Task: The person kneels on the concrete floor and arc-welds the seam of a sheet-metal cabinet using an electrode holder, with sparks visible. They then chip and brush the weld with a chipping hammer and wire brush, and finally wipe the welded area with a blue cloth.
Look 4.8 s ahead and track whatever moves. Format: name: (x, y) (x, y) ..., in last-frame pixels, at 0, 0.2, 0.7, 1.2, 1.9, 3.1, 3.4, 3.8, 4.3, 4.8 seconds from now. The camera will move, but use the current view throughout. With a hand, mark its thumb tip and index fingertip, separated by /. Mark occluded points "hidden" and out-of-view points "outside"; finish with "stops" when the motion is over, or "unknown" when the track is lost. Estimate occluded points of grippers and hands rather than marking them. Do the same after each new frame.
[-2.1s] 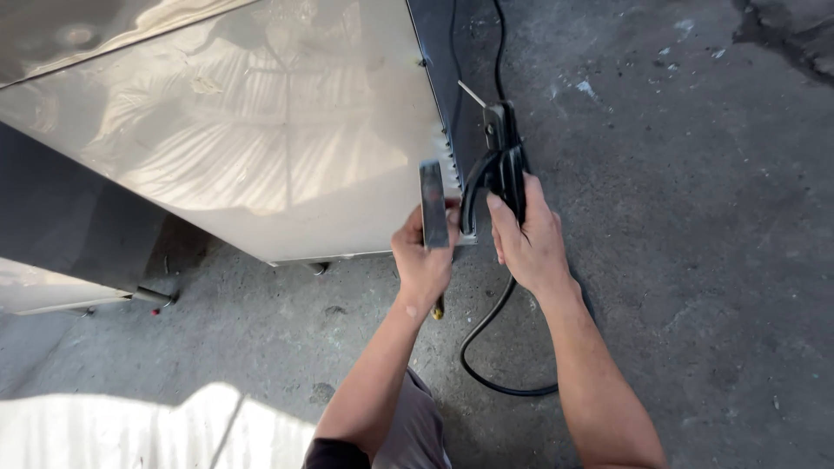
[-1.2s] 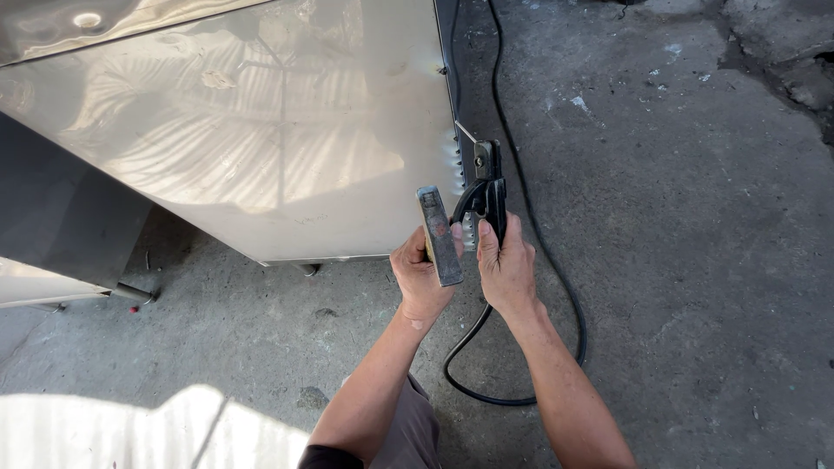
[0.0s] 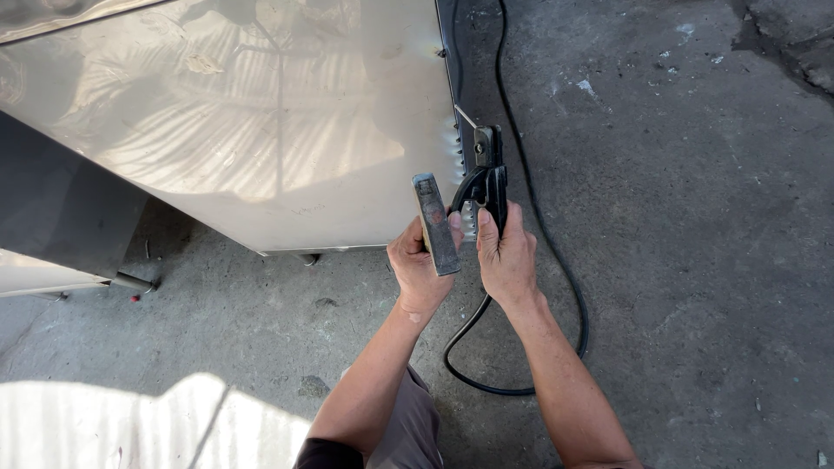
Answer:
yellow-handled chipping hammer: (433, 233) (431, 232) (433, 230) (423, 225) (427, 217) (472, 157) (464, 146) (461, 133) (484, 149) (480, 161)
black electrode holder with rod and cable: (490, 179) (488, 178) (492, 173) (486, 160) (508, 162) (594, 170) (595, 165) (582, 168) (607, 166) (605, 163)
left hand: (458, 220)/(453, 216) (456, 219)/(452, 211) (459, 214)/(453, 209) (452, 209)/(446, 200) (457, 206)/(448, 201) (474, 162)/(457, 134) (472, 165)/(453, 134) (481, 155)/(461, 124) (489, 155)/(466, 129) (483, 177)/(466, 142)
right hand: (483, 214)/(484, 216) (481, 211)/(485, 208) (483, 208)/(487, 207) (478, 199)/(481, 200) (495, 202)/(493, 201) (576, 209)/(561, 209) (571, 207)/(558, 207) (563, 209)/(549, 209) (585, 209)/(567, 207) (583, 205)/(566, 205)

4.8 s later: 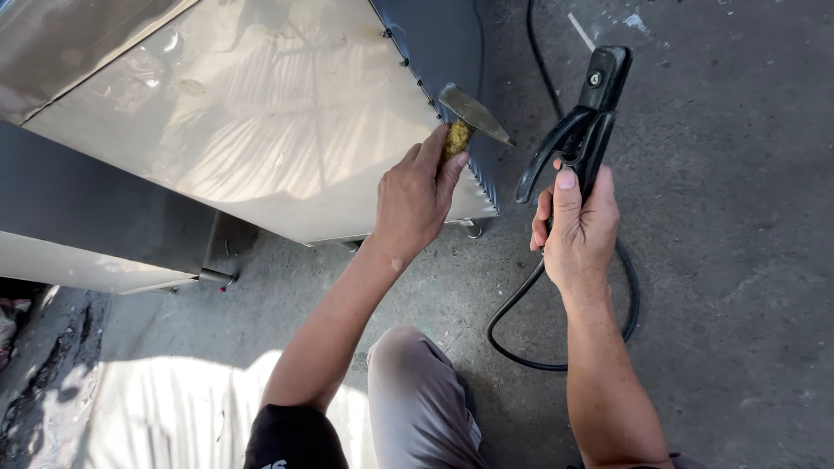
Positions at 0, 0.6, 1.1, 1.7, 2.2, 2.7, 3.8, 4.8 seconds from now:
yellow-handled chipping hammer: (457, 137) (441, 97) (428, 86) (347, 79) (405, 107) (432, 130) (381, 33) (426, 48)
black electrode holder with rod and cable: (590, 120) (616, 118) (639, 115) (628, 122) (605, 126) (558, 124) outside outside
left hand: (461, 153)/(442, 118) (462, 105)/(434, 90) (436, 98)/(411, 75) (361, 88)/(352, 68) (407, 125)/(391, 104) (435, 139)/(417, 124) (385, 40)/(363, 28) (448, 55)/(416, 56)
right hand: (567, 171)/(555, 172) (592, 166)/(575, 167) (612, 162)/(595, 165) (604, 168)/(589, 168) (583, 170)/(570, 173) (536, 167)/(532, 172) outside/(501, 13) outside/(531, 10)

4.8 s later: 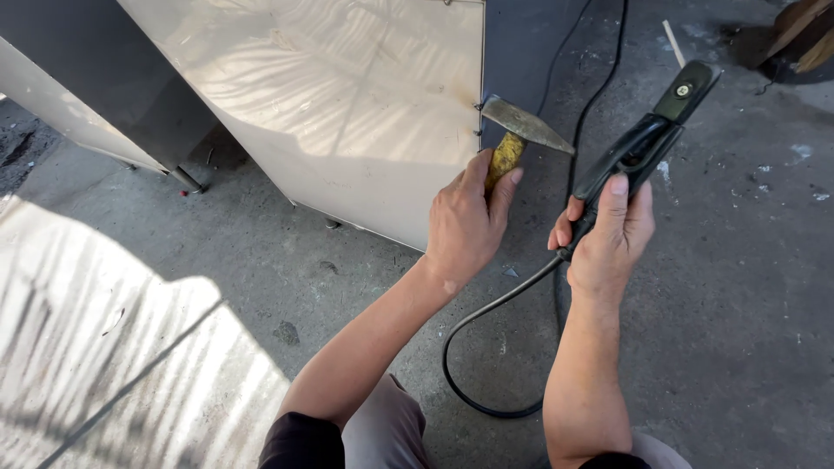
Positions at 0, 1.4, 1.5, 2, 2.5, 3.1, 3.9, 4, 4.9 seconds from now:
yellow-handled chipping hammer: (504, 155) (423, 216) (418, 210) (423, 204) (421, 203) (436, 229) (425, 230) stops
black electrode holder with rod and cable: (646, 143) (520, 151) (518, 150) (517, 146) (517, 145) (528, 173) (510, 176) stops
left hand: (519, 175)/(493, 153) (454, 198)/(453, 199) (454, 195)/(453, 195) (451, 193)/(453, 196) (450, 193)/(451, 196) (467, 208)/(457, 227) (457, 208)/(446, 232) (458, 207)/(447, 230) (459, 205)/(450, 225)
right hand: (624, 177)/(597, 182) (505, 191)/(527, 176) (504, 192)/(527, 175) (505, 190)/(528, 174) (504, 190)/(525, 175) (512, 213)/(534, 202) (501, 214)/(521, 201) stops

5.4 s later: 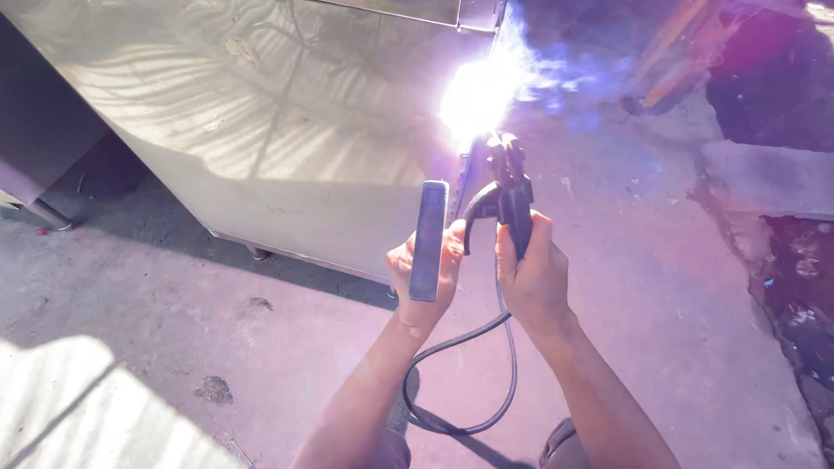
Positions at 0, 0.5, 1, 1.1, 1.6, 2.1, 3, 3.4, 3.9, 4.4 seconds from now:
yellow-handled chipping hammer: (426, 248) (502, 201) (513, 174) (498, 171) (462, 252) (448, 231) (447, 229) (506, 197) (520, 150) (464, 192)
black electrode holder with rod and cable: (511, 190) (595, 174) (660, 175) (655, 176) (528, 176) (515, 170) (516, 168) (620, 168) (649, 167) (543, 158)
left hand: (462, 241)/(455, 242) (511, 221)/(489, 179) (520, 197)/(498, 158) (516, 194)/(493, 156) (487, 230)/(477, 239) (473, 221)/(466, 241) (471, 229)/(462, 222) (514, 215)/(494, 188) (531, 174)/(504, 142) (487, 198)/(476, 203)
right hand: (502, 230)/(521, 219) (568, 212)/(583, 211) (615, 213)/(619, 223) (613, 214)/(617, 226) (517, 218)/(540, 204) (504, 211)/(523, 201) (504, 209)/(524, 200) (583, 206)/(591, 212) (607, 210)/(611, 222) (528, 202)/(551, 190)

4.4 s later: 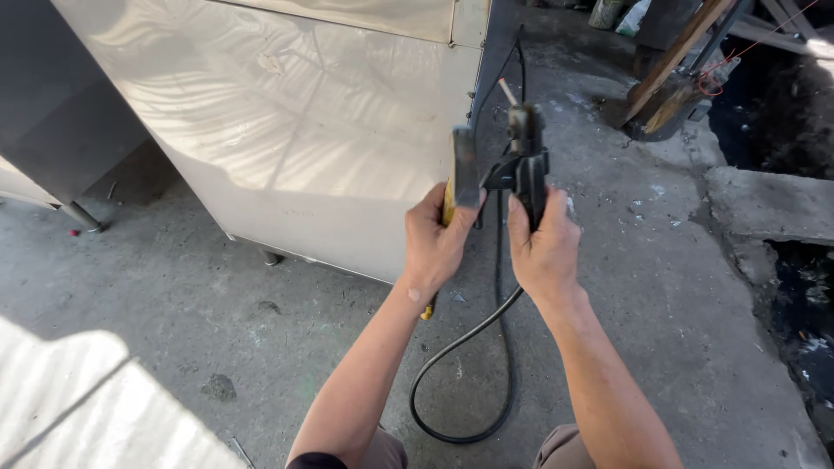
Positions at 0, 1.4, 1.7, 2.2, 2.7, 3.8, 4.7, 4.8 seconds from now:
yellow-handled chipping hammer: (456, 191) (440, 201) (441, 201) (479, 178) (502, 138) (444, 178) (441, 163) (441, 164)
black electrode holder with rod and cable: (526, 163) (503, 157) (504, 158) (603, 152) (639, 153) (520, 122) (510, 107) (512, 109)
left hand: (476, 195)/(468, 203) (463, 197)/(452, 219) (459, 203)/(455, 205) (488, 195)/(468, 171) (512, 162)/(487, 135) (473, 178)/(464, 195) (465, 171)/(459, 182) (465, 174)/(458, 178)
right hand: (514, 202)/(535, 192) (493, 196)/(512, 186) (493, 195)/(514, 184) (568, 190)/(575, 196) (598, 189)/(604, 205) (502, 168)/(523, 159) (499, 157)/(522, 145) (498, 156)/(520, 149)

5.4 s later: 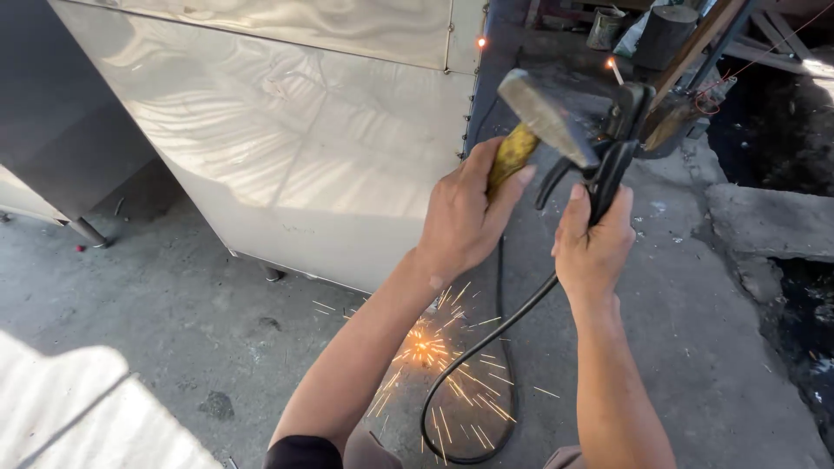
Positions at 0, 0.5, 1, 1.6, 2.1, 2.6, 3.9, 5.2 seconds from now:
yellow-handled chipping hammer: (515, 151) (493, 116) (469, 73) outside outside outside (374, 16) outside
black electrode holder with rod and cable: (615, 150) (633, 150) (612, 107) (740, 96) (504, 94) (478, 119) (459, 95) (450, 102)
left hand: (527, 170)/(505, 140) (510, 124)/(485, 112) (493, 79)/(468, 74) outside/(438, 23) outside outside (404, 31)/(364, 32) (408, 19)/outside
right hand: (577, 186)/(585, 198) (595, 187)/(600, 198) (588, 135)/(589, 140) (734, 112)/(739, 134) (456, 91)/(454, 102) (434, 108)/(434, 113) (419, 88)/(428, 88) (413, 100)/(422, 100)

